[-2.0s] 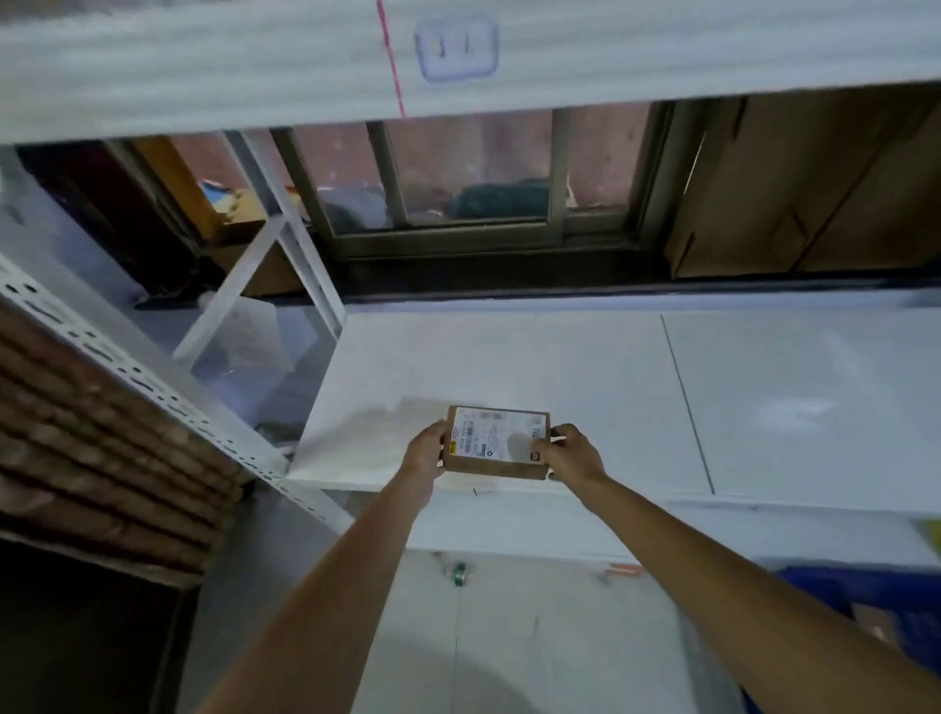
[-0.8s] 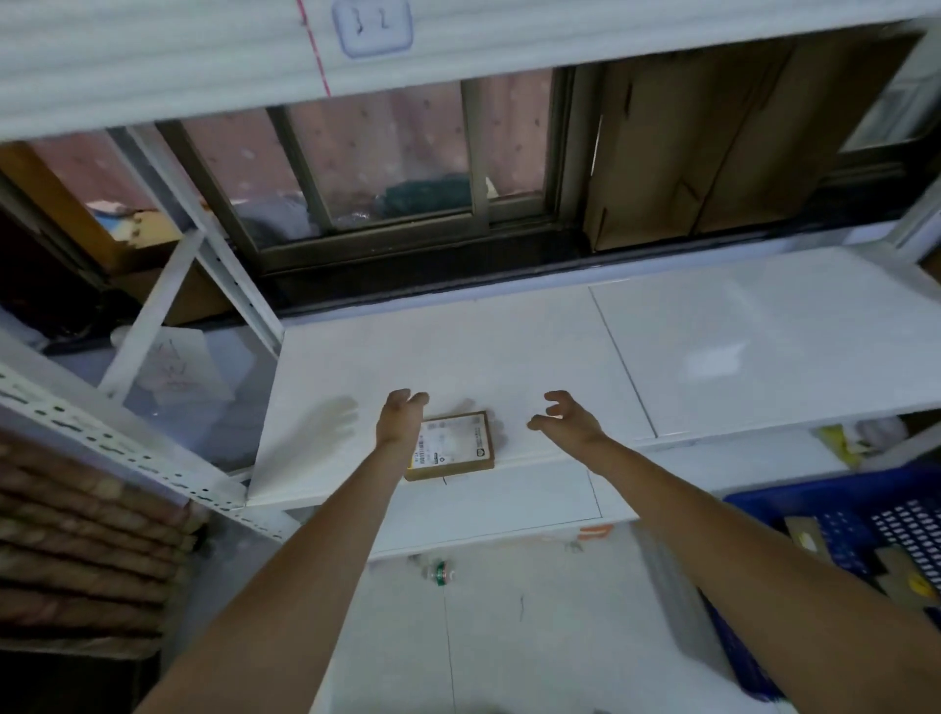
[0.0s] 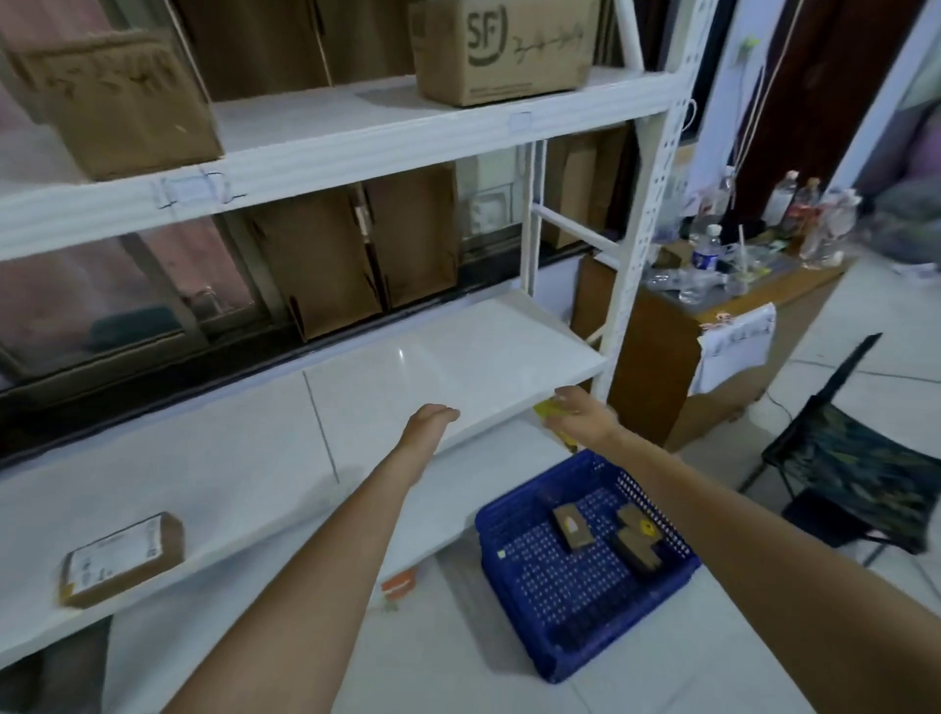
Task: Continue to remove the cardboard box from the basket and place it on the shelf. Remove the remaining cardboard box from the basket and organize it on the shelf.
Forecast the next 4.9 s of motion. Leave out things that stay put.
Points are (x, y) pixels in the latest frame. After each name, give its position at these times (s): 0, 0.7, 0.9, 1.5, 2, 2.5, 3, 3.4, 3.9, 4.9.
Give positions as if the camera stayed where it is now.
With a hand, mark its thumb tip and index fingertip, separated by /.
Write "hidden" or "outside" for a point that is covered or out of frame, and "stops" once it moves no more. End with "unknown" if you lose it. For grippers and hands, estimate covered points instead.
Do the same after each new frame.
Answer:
cardboard box marked 2-3-8160: (637, 551) (637, 551) (637, 551) (637, 551) (637, 551) (637, 551) (637, 567) (628, 564) (628, 508) (745, 209)
left hand: (457, 412)/(452, 411) (631, 377)/(635, 378) (642, 368)/(634, 375) (656, 445)/(651, 456) (634, 521)/(635, 519) (616, 530)/(621, 534) (622, 543)/(612, 550) (607, 545)/(600, 558) (606, 504)/(603, 512) (717, 200)/(687, 221)
right hand: (541, 422)/(552, 397) (709, 402)/(713, 392) (702, 390)/(704, 382) (710, 443)/(703, 439) (652, 502)/(648, 499) (635, 536)/(648, 537) (624, 550)/(641, 557) (624, 547)/(639, 551) (631, 495)/(638, 503) (731, 197)/(710, 215)

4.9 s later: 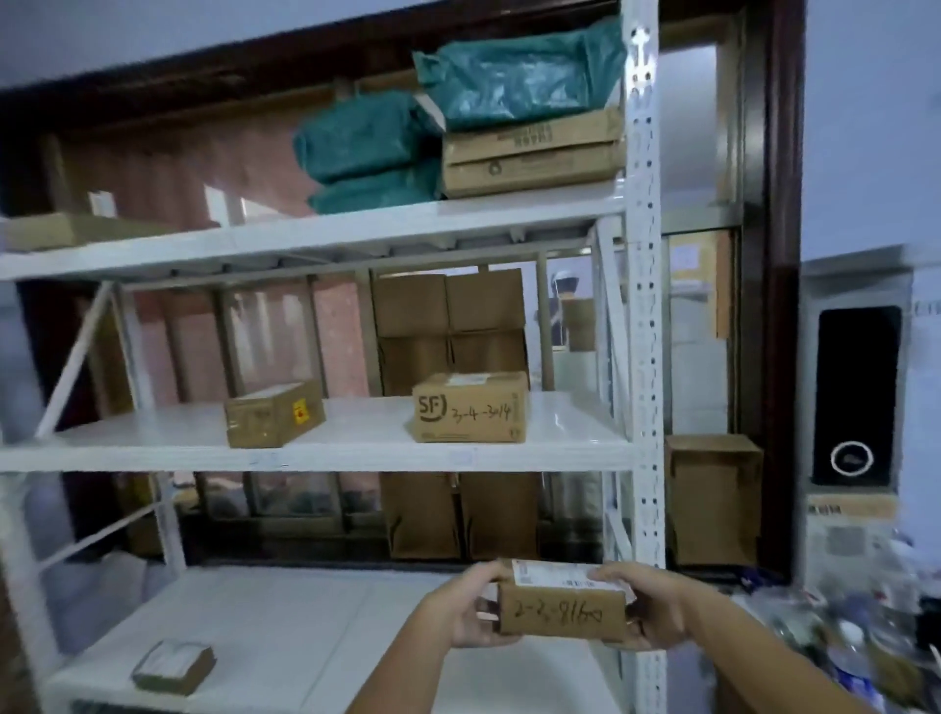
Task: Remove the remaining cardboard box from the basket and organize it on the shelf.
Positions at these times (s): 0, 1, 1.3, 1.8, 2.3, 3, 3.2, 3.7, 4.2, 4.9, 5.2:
cardboard box marked 2-3-8160: (563, 602) (97, 416) (116, 343) (182, 201) (214, 208) (202, 211) stops
left hand: (525, 579)/(524, 589) (68, 396)/(81, 407) (99, 374)/(116, 353) (156, 208)/(163, 203) (184, 212)/(198, 219) (167, 274)/(160, 252) (191, 317)/(191, 295) (336, 521)/(340, 496) (491, 667)/(487, 635) outside outside
right hand: (586, 583)/(594, 593) (137, 389)/(166, 404) (154, 346)/(189, 331) (203, 191)/(237, 183) (235, 199)/(275, 205) (221, 273)/(256, 242) (243, 324)/(280, 291) (391, 545)/(437, 490) outside/(582, 679) outside outside

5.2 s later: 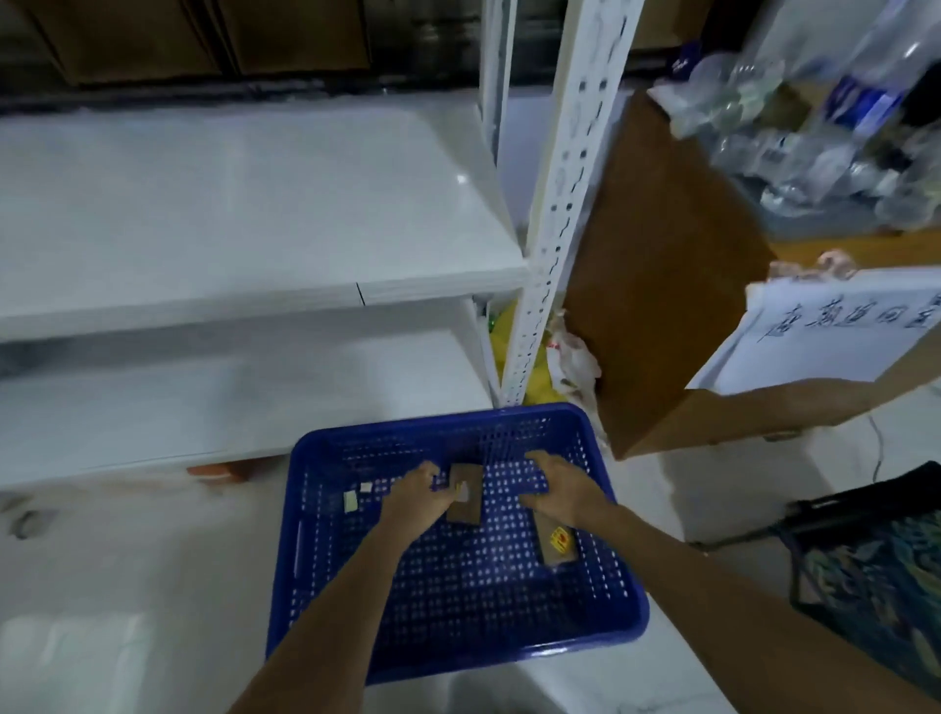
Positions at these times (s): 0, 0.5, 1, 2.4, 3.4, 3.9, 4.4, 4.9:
left hand: (457, 487)/(437, 469) (458, 499)/(436, 483) (455, 496)/(448, 495) unknown
right hand: (515, 495)/(525, 452) (482, 507)/(496, 479) (461, 494)/(469, 495) unknown

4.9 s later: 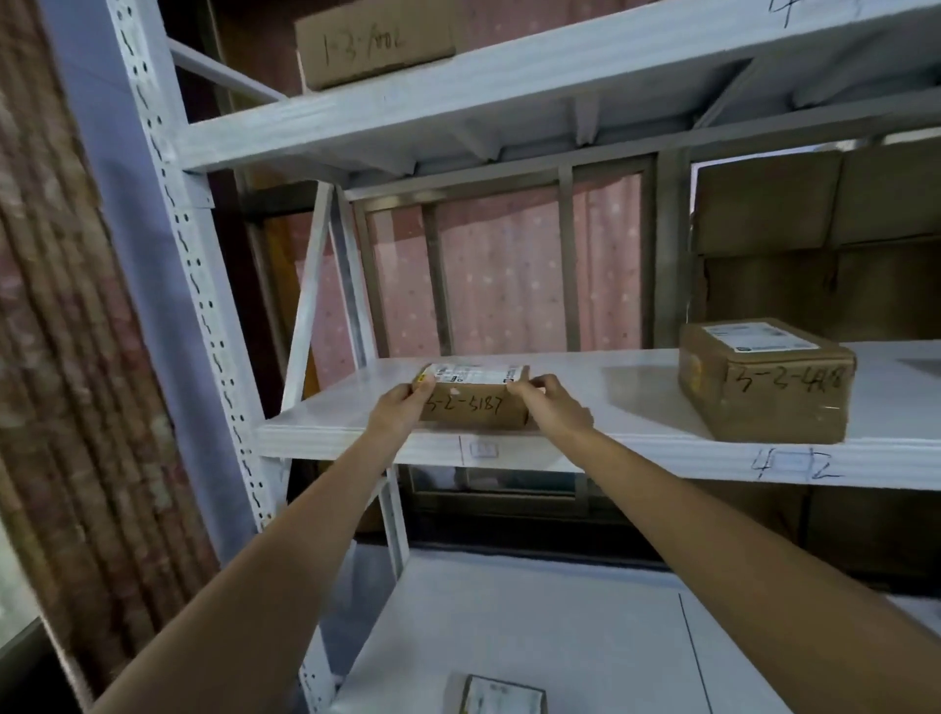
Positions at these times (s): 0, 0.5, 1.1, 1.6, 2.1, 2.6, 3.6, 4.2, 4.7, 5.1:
left hand: (431, 372)/(430, 393) (426, 396)/(427, 411) (413, 481)/(387, 463) (842, 698)/(790, 665) outside outside outside outside outside outside
right hand: (512, 378)/(524, 388) (502, 379)/(522, 392) (542, 471)/(569, 437) outside unknown

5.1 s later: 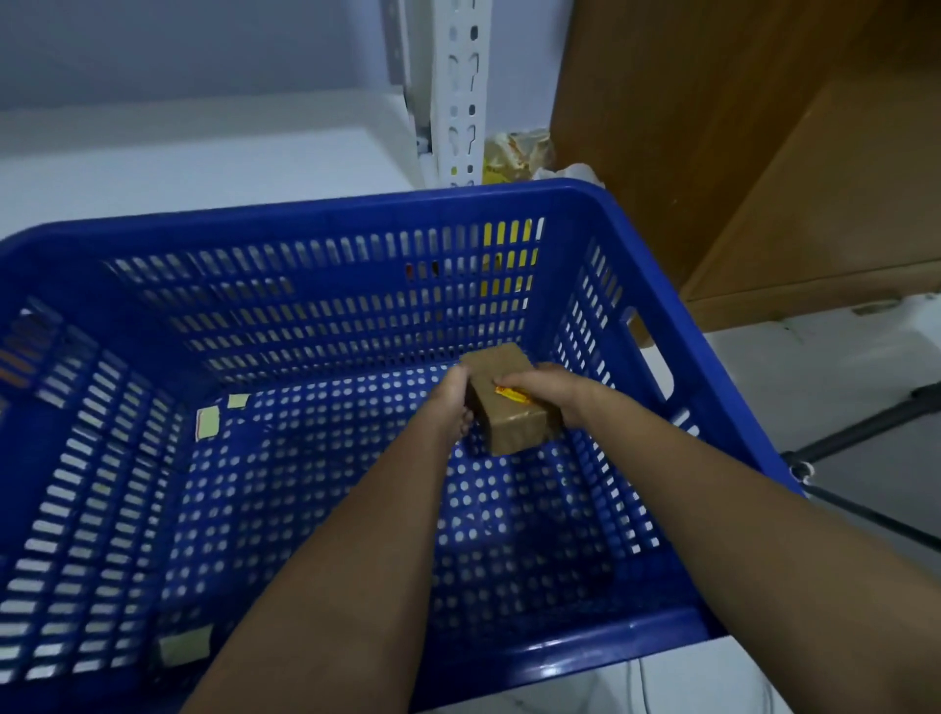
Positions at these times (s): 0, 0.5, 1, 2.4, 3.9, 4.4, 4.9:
cardboard box with yellow sticker marked 4-3-307: (509, 397) (477, 14) hidden hidden hidden hidden hidden
left hand: (471, 369)/(479, 394) outside/(384, 63) unknown
right hand: (489, 382)/(515, 381) outside/(467, 65) unknown

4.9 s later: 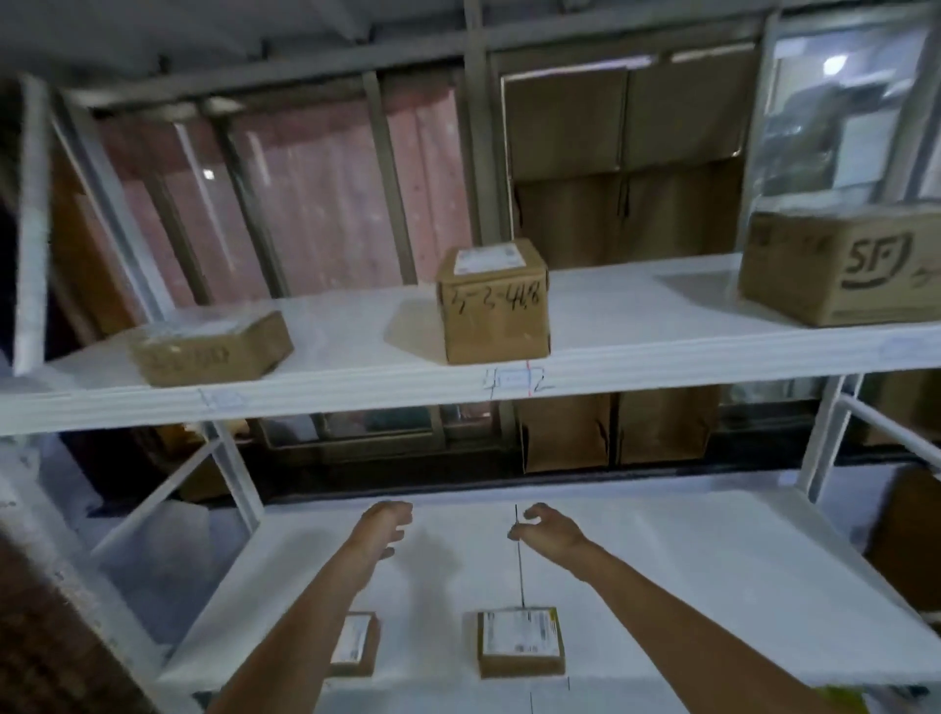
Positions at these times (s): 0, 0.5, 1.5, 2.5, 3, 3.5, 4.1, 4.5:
left hand: (408, 509)/(410, 510) (50, 396)/(77, 404) outside outside outside outside outside outside
right hand: (507, 532)/(524, 517) (213, 405)/(251, 393) outside outside outside outside outside outside

